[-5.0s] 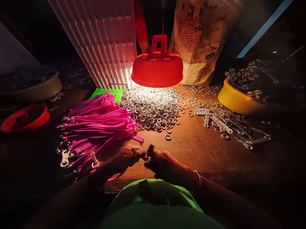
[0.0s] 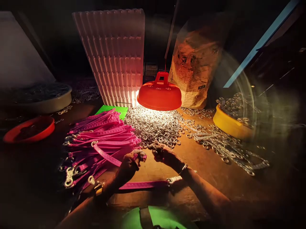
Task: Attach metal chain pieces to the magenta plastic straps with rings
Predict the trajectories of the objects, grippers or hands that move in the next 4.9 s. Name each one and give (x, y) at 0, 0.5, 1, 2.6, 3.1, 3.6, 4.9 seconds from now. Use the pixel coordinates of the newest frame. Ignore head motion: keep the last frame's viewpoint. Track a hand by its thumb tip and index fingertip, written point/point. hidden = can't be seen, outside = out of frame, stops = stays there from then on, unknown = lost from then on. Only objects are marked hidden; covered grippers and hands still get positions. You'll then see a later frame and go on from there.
magenta strap with metal clasp: (112, 159) (114, 159) (114, 158) (115, 157) (111, 166) (106, 202) (107, 201)
short metal chain piece: (154, 148) (148, 159) (148, 157) (147, 152) hidden hidden hidden
left hand: (144, 156)/(146, 157) (143, 157)/(147, 155) (145, 157)/(141, 161) (142, 148)/(141, 155) (143, 158)/(140, 164) unknown
right hand: (154, 146)/(153, 149) (150, 153)/(146, 160) (148, 159)/(148, 157) (147, 151)/(144, 143) (142, 160)/(142, 157) (151, 213)/(145, 197) (147, 204)/(141, 202)

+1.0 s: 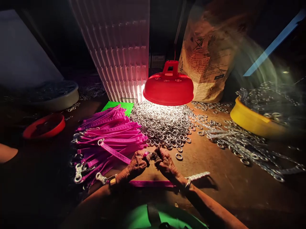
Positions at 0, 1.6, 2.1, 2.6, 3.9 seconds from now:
magenta strap with metal clasp: (120, 156) (121, 155) (116, 165) (113, 201) (113, 201)
left hand: (152, 156)/(148, 160) (149, 147)/(147, 153) (150, 158)/(146, 164) unknown
right hand: (155, 158)/(155, 156) (154, 149)/(150, 141) (148, 159)/(149, 157) (159, 216)/(152, 199) (155, 206)/(148, 204)

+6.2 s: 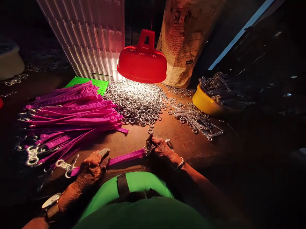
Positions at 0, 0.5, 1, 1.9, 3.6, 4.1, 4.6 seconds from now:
magenta strap with metal clasp: (120, 159) (106, 163) (105, 166) (87, 186) (77, 189) (73, 187) (104, 171)
left hand: (108, 158)/(108, 150) (136, 146)/(138, 146) (135, 150)/(128, 158) (126, 156)/(115, 164) unknown
right hand: (151, 145)/(149, 145) (145, 141)/(147, 144) (137, 150)/(139, 154) (130, 165)/(128, 166) (126, 185)/(126, 182) (129, 169)/(130, 174) (152, 153)/(146, 150)

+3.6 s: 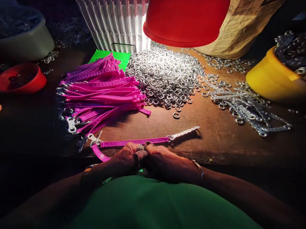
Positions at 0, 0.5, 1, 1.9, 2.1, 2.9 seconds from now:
magenta strap with metal clasp: (106, 158) (103, 157) (127, 147) (106, 154) (106, 154) (111, 158)
short metal chain piece: hidden hidden (169, 135) (175, 156) (172, 157) hidden
right hand: (148, 165)/(148, 161) (152, 151)/(153, 156) (176, 139)/(170, 134) (164, 149)/(156, 141) (163, 150)/(156, 140) (162, 154)/(162, 154)

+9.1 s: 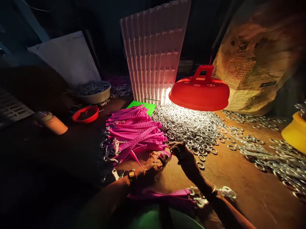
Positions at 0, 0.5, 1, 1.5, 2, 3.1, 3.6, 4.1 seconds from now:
magenta strap with metal clasp: hidden (140, 158) (140, 157) (135, 162) (136, 172) (135, 177) (134, 178) (134, 187)
right hand: (174, 147)/(172, 147) (174, 149)/(174, 152) (169, 149)/(173, 154) (171, 185)/(167, 174) (171, 193)/(166, 188) (170, 210)/(167, 208) (167, 206)/(167, 202) unknown

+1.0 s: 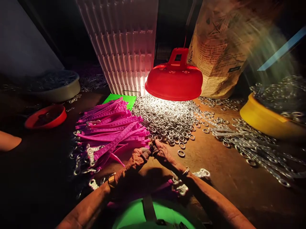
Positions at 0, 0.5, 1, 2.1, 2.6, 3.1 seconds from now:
magenta strap with metal clasp: (120, 162) (111, 172) (114, 182) (113, 190) (111, 191) (108, 209)
left hand: (151, 152)/(147, 155) (152, 171)/(146, 179) (150, 189)/(141, 200) (144, 204)/(138, 219) (146, 202)/(142, 218) (145, 209)/(143, 228)
right hand: (150, 146)/(155, 150) (153, 186)/(149, 175) (153, 195)/(149, 190) (154, 215)/(151, 212) (150, 212)/(151, 207) unknown

